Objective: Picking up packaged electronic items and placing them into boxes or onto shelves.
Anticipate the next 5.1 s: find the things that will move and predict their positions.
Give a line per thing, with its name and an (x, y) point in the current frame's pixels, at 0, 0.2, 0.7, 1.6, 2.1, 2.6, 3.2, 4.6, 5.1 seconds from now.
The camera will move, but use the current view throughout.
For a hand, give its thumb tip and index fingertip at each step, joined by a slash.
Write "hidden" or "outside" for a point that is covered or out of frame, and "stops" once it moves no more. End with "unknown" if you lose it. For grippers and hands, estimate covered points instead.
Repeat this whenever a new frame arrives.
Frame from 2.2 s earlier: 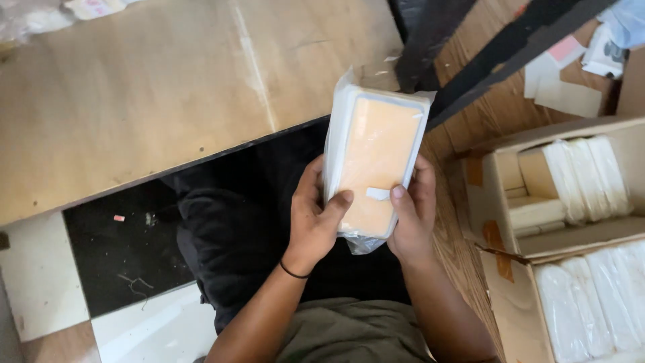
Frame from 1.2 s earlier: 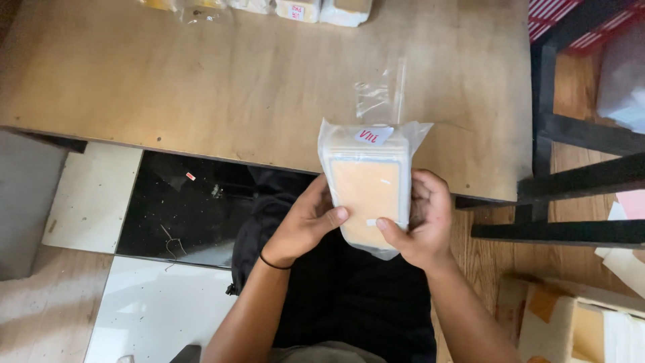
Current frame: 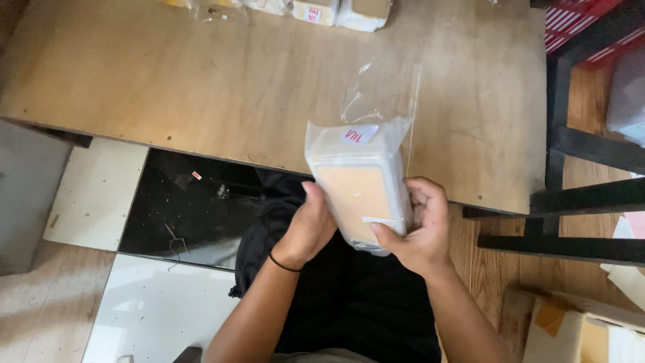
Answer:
tan screen protector pack in loose clear bag with red-lettered label: (360, 188) (354, 201) (361, 213) (372, 176) (377, 179) (378, 184) (390, 194) (365, 217) (361, 221)
left hand: (303, 179)/(342, 161) (281, 166)/(346, 158) (323, 224)/(346, 173) (366, 226)/(327, 153) (370, 230)/(328, 153) (365, 212)/(334, 149) (375, 248)/(348, 161) (363, 225)/(355, 206) (361, 202)/(345, 207)
right hand: (370, 229)/(412, 183) (376, 226)/(412, 197) (400, 202)/(405, 197) (382, 207)/(396, 187) (385, 206)/(402, 186) (378, 214)/(402, 190) (382, 238)/(436, 183) (406, 214)/(408, 212) (390, 194)/(401, 186)

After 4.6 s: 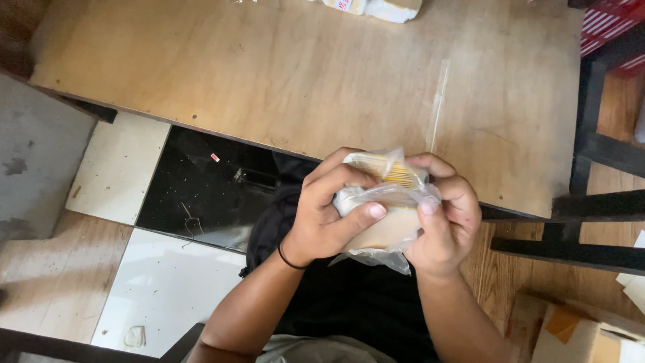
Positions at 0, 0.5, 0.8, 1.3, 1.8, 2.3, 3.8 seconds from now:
tan screen protector pack in loose clear bag with red-lettered label: (385, 205) (379, 209) (377, 208) (369, 187) (364, 194) (339, 129) outside
left hand: (385, 210)/(377, 192) (383, 188)/(366, 193) (380, 181)/(365, 189) (353, 179)/(348, 190) (299, 148)/(348, 145) (313, 169)/(287, 109) outside
right hand: (426, 205)/(427, 204) (410, 185)/(422, 177) (403, 172)/(426, 154) (369, 216)/(410, 146) (359, 207)/(381, 187) (373, 174)/(389, 134) outside

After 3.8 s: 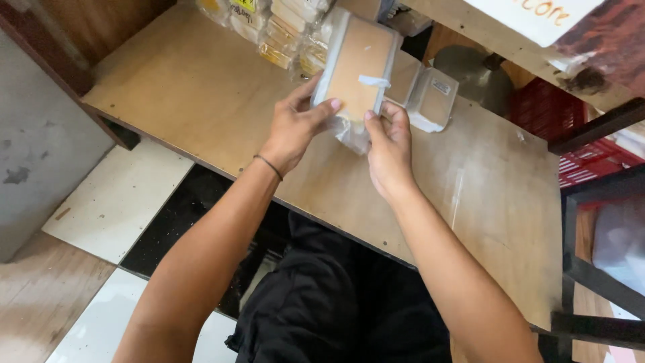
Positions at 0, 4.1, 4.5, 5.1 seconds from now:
tan screen protector pack in loose clear bag with red-lettered label: (356, 71) hidden (361, 44) (384, 62)

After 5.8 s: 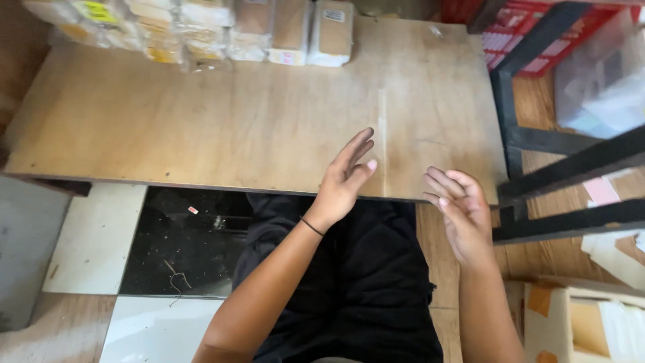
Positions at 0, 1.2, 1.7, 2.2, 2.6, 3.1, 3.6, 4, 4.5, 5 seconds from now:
tan screen protector pack in tight wrap marked V19 in black: hidden (533, 338) (533, 338) (533, 338) (545, 333) (547, 338) (549, 336) (552, 333) (586, 330) (537, 297)
left hand: (374, 167)/(368, 131) (640, 337)/(641, 301) outside outside/(637, 320) (622, 357)/(610, 334) (593, 356)/(588, 329) (582, 348)/(581, 324) (579, 340)/(583, 326) (629, 345)/(635, 323) (604, 320)/(608, 277)
right hand: (441, 201)/(451, 173) outside outside outside (623, 348)/(616, 333) outside/(633, 341) outside/(638, 347) outside outside outside

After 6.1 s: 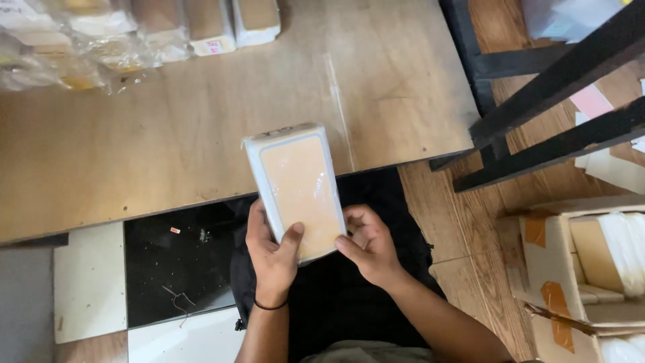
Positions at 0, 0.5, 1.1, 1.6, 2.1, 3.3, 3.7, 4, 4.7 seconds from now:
tan screen protector pack in tight wrap marked V19 in black: (296, 194) (287, 177) (307, 143) (290, 151) (286, 151) (266, 193) (246, 178) (240, 182) (220, 144)
left hand: (297, 230)/(279, 197) (278, 220)/(250, 184) (263, 226)/(257, 206) (277, 217)/(256, 181) (277, 217)/(255, 184) (190, 178)/(188, 171) (217, 198)/(200, 163) (189, 186)/(200, 167) (189, 143)/(200, 126)
right hand: (339, 243)/(339, 219) (315, 217)/(324, 194) (325, 197)/(343, 177) (311, 203)/(331, 177) (307, 201)/(325, 173) (320, 197)/(322, 165) (305, 209)/(313, 185) (305, 228)/(314, 197) (244, 195)/(257, 172)

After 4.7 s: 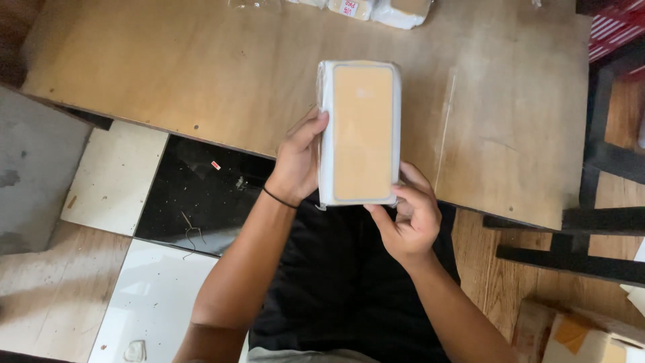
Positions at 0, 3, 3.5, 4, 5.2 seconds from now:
tan screen protector pack in tight wrap marked V19 in black: (360, 133) hidden hidden hidden outside
right hand: (365, 200)/(394, 186) (429, 105)/(436, 99) unknown

